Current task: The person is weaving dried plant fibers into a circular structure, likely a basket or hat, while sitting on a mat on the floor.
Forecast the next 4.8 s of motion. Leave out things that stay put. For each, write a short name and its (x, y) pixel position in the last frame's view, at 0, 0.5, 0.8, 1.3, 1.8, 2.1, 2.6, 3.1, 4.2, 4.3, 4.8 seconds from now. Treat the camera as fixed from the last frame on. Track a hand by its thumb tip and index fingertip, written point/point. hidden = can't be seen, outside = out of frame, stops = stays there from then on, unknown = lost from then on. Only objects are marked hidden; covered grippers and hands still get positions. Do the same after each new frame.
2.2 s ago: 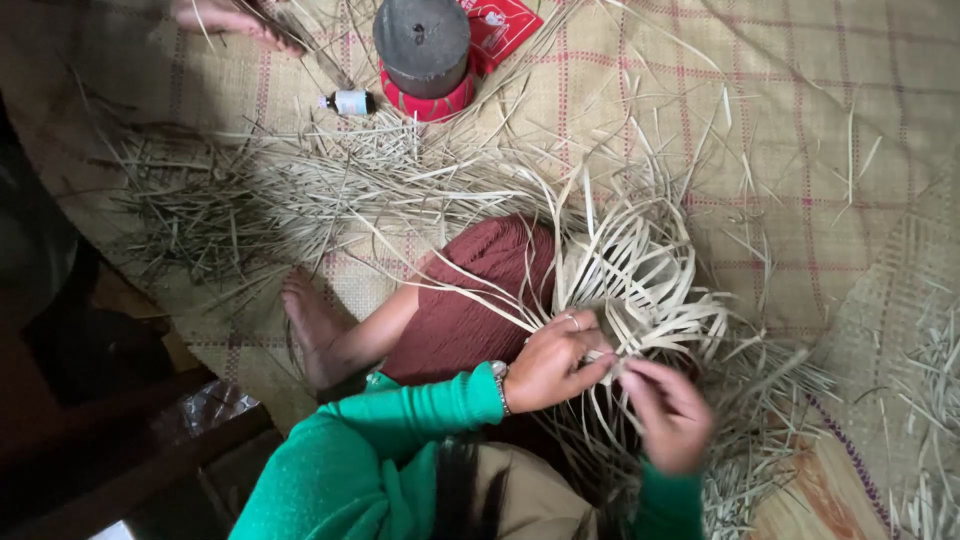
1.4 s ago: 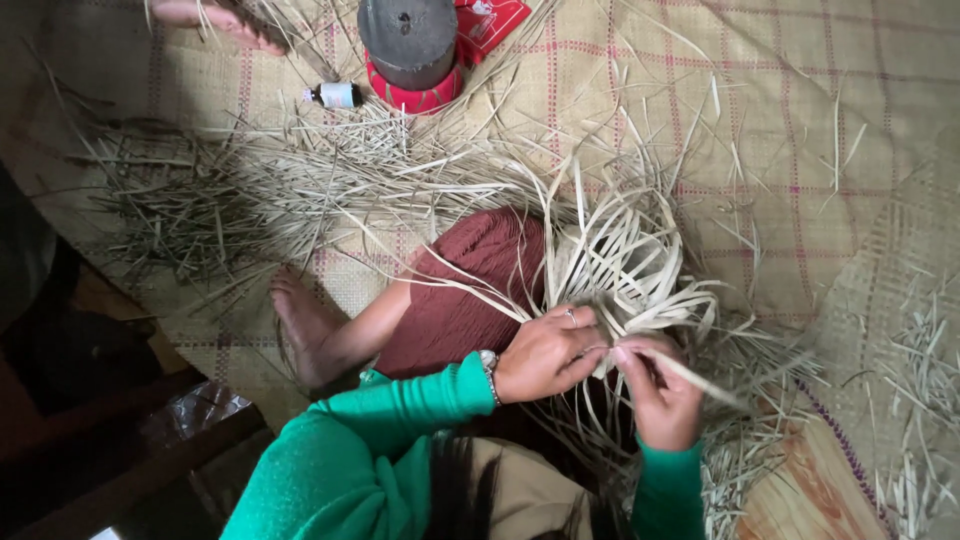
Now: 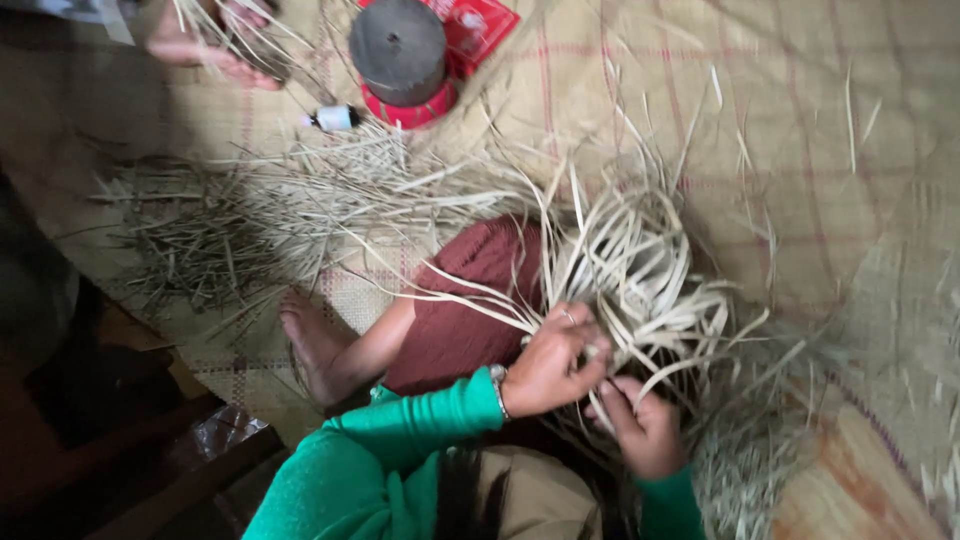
partly woven straw basket: (627, 297) (640, 312) (644, 315) (639, 310) (626, 301) (616, 293) (618, 295) (617, 290) (613, 284) (612, 286) (610, 318)
left hand: (599, 358)/(602, 353) (620, 341)/(621, 344) (621, 353)/(622, 358) (628, 361)/(626, 354) (613, 367)/(610, 368) (611, 368)/(604, 363) (598, 353)/(602, 352) (607, 354)/(602, 350) (609, 338)/(622, 330) (622, 331)/(634, 329) (661, 236)/(672, 253)
right hand: (608, 396)/(598, 390) (613, 391)/(616, 390) (618, 386)/(623, 386) (639, 363)/(628, 365) (634, 363)/(630, 346) (635, 343)/(631, 344) (620, 381)/(622, 376) (892, 378)/(883, 379) (619, 345)/(622, 343) (613, 348)/(620, 347) (613, 352)/(620, 350)

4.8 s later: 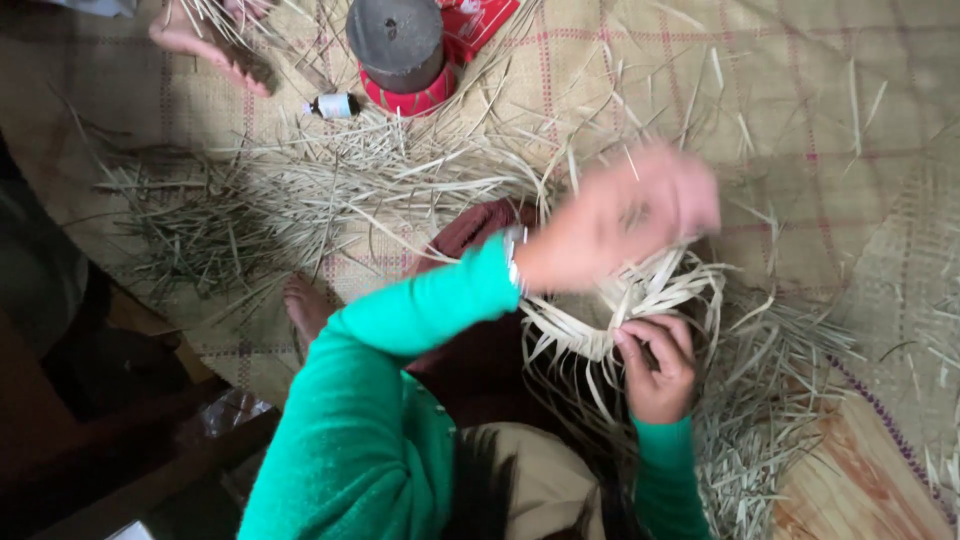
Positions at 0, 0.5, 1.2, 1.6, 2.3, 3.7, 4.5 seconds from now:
partly woven straw basket: (618, 297) (615, 281) (613, 280) (620, 273) (637, 268) (629, 269) (621, 269)
left hand: (675, 210)/(684, 228) (603, 313)/(642, 307) (397, 167)/(373, 163) (531, 273)/(535, 244) (612, 314)/(612, 320) (610, 328)/(610, 327) (607, 315)/(609, 312)
right hand: (619, 334)/(626, 333) (605, 339)/(623, 331) (615, 333)/(630, 329) (608, 315)/(626, 293) (636, 317)/(625, 308) (634, 317)/(632, 315) (655, 516)/(639, 488)

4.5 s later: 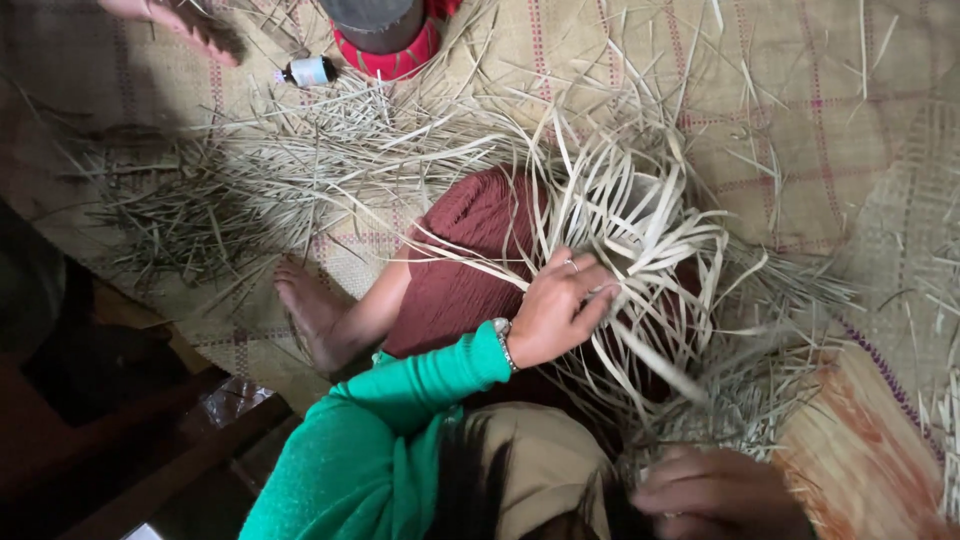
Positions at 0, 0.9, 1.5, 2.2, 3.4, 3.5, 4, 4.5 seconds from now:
partly woven straw basket: (624, 243) (627, 248) (626, 250) (622, 260) (635, 260) (630, 262) (638, 259) (643, 255)
left hand: (609, 294)/(611, 290) (628, 309)/(623, 309) (620, 317)/(624, 301) (626, 310)/(615, 328) (461, 205)/(479, 188) (573, 264)/(588, 257) (613, 304)/(616, 305) (623, 313)/(615, 309)
right hand: (662, 502)/(646, 474) (630, 322)/(642, 317) (646, 333)/(644, 314) (640, 330)/(643, 328) (598, 340)/(632, 318) (594, 339)/(638, 315) (599, 334)/(633, 348) (607, 336)/(623, 345)

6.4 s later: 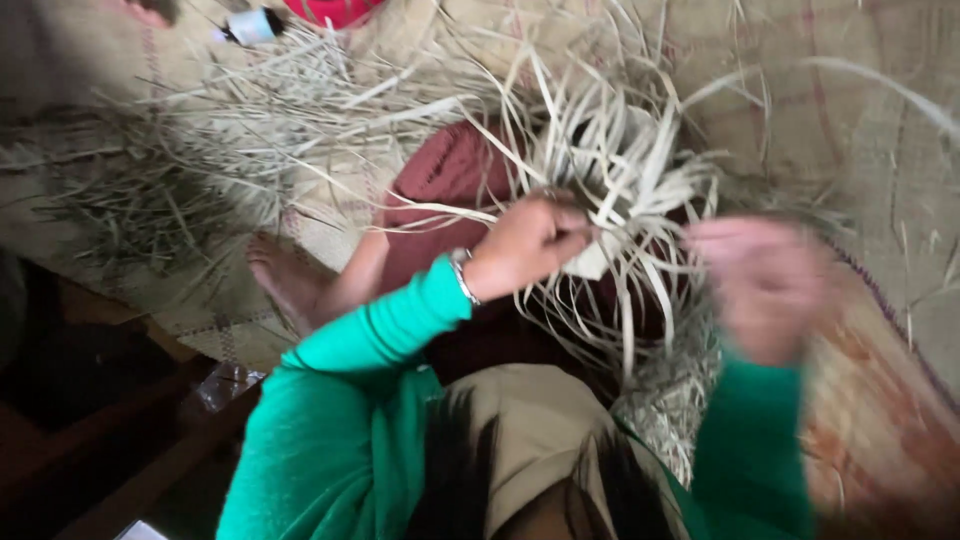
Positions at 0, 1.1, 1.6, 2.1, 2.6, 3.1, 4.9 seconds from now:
partly woven straw basket: (607, 187) (618, 200) (620, 212) (611, 192) (599, 181) (592, 182) (612, 190)
left hand: (587, 238)/(585, 252) (593, 235)/(610, 232) (586, 246)/(594, 251) (582, 259)/(585, 251) (585, 257)/(581, 254) (577, 253)/(571, 248) unknown
right hand: (774, 237)/(729, 247) (602, 284)/(598, 290) (645, 368)/(643, 365) (672, 352)/(652, 308) (600, 252)/(599, 236) (594, 247)/(602, 233) (607, 227)/(613, 209)

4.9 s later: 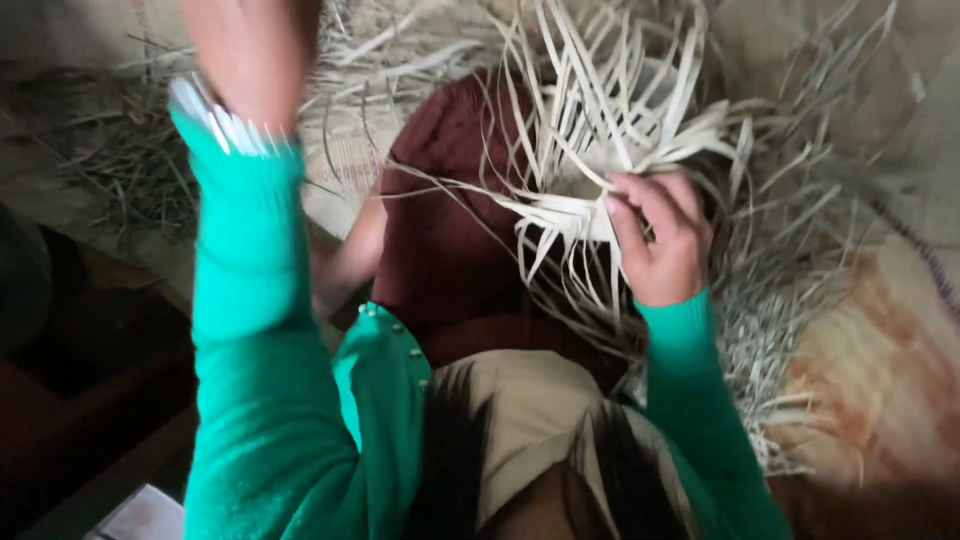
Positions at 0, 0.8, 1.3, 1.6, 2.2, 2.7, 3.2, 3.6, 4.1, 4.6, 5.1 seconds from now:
partly woven straw basket: (607, 162) (594, 122) (606, 146) (610, 147) (624, 146) (620, 140) (614, 143) (621, 145) (610, 141) (607, 148) (581, 127)
right hand: (604, 203)/(609, 184) (599, 181)/(596, 168) (593, 216)/(619, 197) (599, 221)/(622, 206) (626, 208)/(609, 189) (597, 208)/(601, 212) (576, 236)/(577, 236) (605, 239)/(616, 239) (584, 240)/(597, 241) (607, 218)/(596, 213) (613, 189)/(615, 180)

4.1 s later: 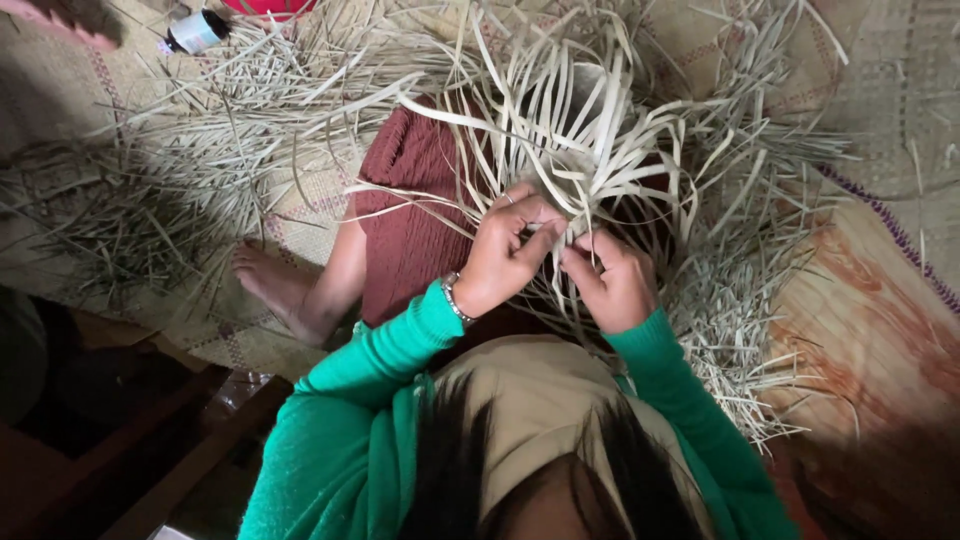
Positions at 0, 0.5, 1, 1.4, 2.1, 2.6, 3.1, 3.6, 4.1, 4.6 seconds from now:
partly woven straw basket: (578, 162) (575, 168) (549, 151) (545, 154) (541, 152) (531, 149) (530, 177) (525, 185) (548, 164) (554, 174)
left hand: (557, 223)/(561, 234) (568, 232)/(563, 230) (556, 225)/(550, 222) (544, 223)/(539, 225) (550, 224)/(537, 221) (540, 210)/(539, 197) (567, 151)/(566, 100) (195, 113)/(190, 118) (518, 213)/(517, 198) (515, 232)/(516, 226)
right hand: (564, 254)/(576, 254) (582, 233)/(572, 228) (585, 205)/(586, 196) (566, 251)/(587, 250) (767, 93)/outside (546, 213)/(550, 200) (540, 227)/(544, 223) (546, 221)/(545, 217) (543, 219)/(540, 211) (542, 240)/(548, 238)

